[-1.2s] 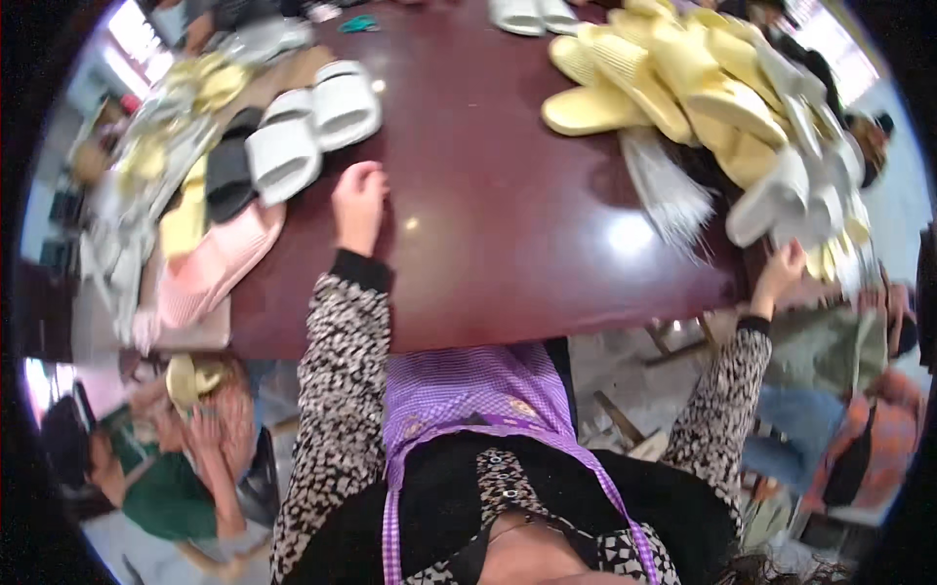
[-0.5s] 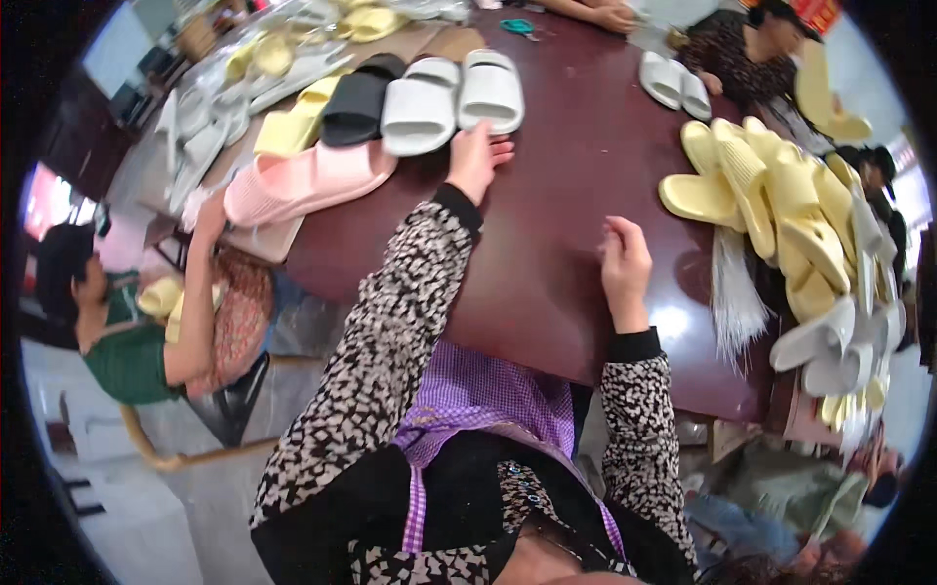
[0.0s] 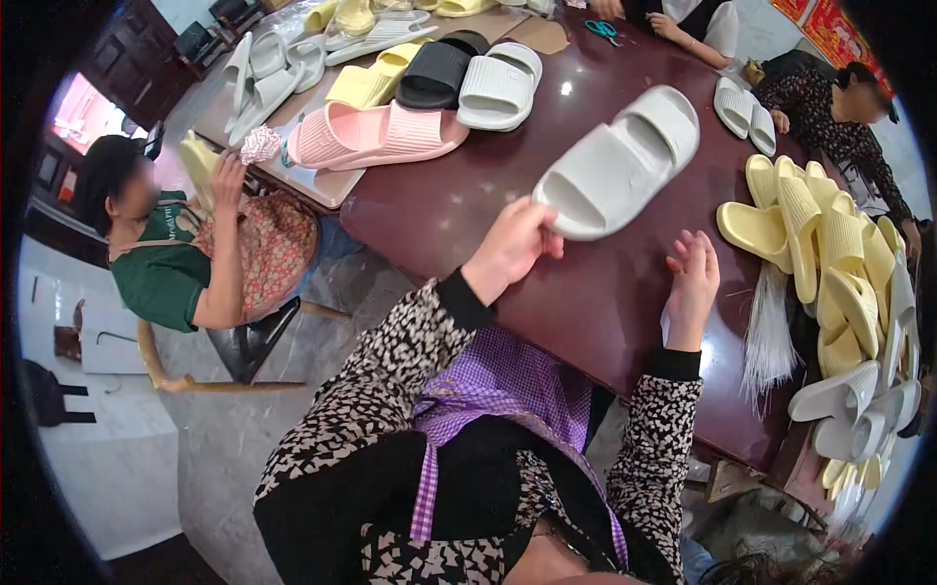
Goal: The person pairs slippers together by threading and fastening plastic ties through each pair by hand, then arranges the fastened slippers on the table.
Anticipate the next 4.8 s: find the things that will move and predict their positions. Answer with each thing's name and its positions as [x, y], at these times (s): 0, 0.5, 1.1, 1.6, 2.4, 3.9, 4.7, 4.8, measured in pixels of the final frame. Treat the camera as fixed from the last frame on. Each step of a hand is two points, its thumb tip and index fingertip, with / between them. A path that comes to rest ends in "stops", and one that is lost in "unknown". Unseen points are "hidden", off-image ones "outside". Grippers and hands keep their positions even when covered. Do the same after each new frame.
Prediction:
white ribbed slipper: [603, 175] [601, 225] [593, 258] [621, 273] stops
white ribbed slipper: [650, 132] [667, 196] [715, 244] [685, 284] stops
nested pair of pink slippers: [378, 136] [378, 136] [378, 136] [378, 136] [414, 110] [518, 124] [583, 172] [576, 164]
left hand: [546, 210]/[554, 207] [539, 242]/[553, 235] [523, 219]/[540, 209] [416, 136]/[388, 120] [434, 126]/[472, 116] [521, 143]/[548, 134] [532, 160]/[468, 103] [542, 156]/[470, 90]
right hand: [700, 241]/[694, 233] [714, 212]/[698, 205] [770, 238]/[756, 223] [742, 267]/[736, 260] [744, 270]/[739, 262] [732, 274]/[728, 265] stops

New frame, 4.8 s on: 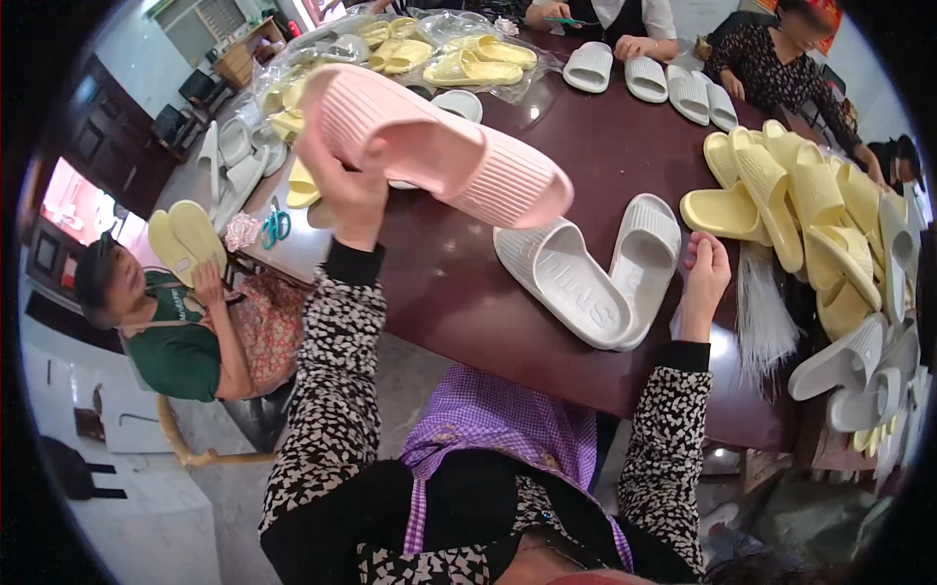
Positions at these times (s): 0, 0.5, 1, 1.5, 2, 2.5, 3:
white ribbed slipper: [564, 282] [564, 282] [564, 282] [564, 282] [564, 282] [562, 276] [566, 253]
nested pair of pink slippers: [436, 146] [418, 176] [406, 178] [396, 159] [387, 137] [410, 144] [410, 144]
left hand: [383, 142]/[316, 108] [413, 145]/[382, 103] [414, 204]/[368, 172] [423, 200]/[393, 163] [448, 175]/[426, 139] [518, 222]/[521, 199] [539, 202]/[551, 168]
right hand: [705, 239]/[697, 231] [701, 249]/[692, 242] [700, 238]/[691, 233] [699, 235]/[691, 228] [699, 232]/[695, 227] [663, 248]/[678, 224] [657, 238]/[677, 211]

